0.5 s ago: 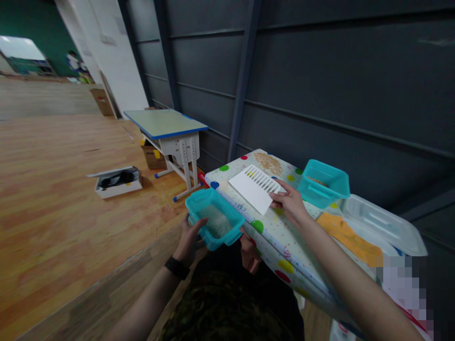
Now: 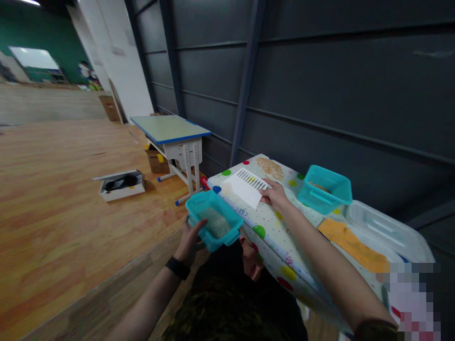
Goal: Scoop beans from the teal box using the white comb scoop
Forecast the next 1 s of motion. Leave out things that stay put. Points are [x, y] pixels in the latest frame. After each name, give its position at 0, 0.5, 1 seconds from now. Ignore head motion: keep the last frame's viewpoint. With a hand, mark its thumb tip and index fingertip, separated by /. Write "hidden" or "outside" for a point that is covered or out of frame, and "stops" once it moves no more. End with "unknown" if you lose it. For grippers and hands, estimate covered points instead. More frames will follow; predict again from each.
white slotted comb scoop: [247, 187] [257, 191] [248, 200]
right hand: [258, 193]/[258, 180] [267, 200]/[272, 187] [261, 207]/[264, 193]

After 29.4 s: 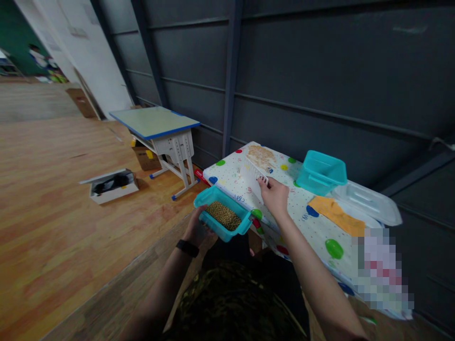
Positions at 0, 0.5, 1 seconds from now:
white slotted comb scoop: [252, 172] [246, 191] [258, 176]
right hand: [260, 178]/[259, 186] [260, 193]/[257, 195] [265, 179]/[263, 182]

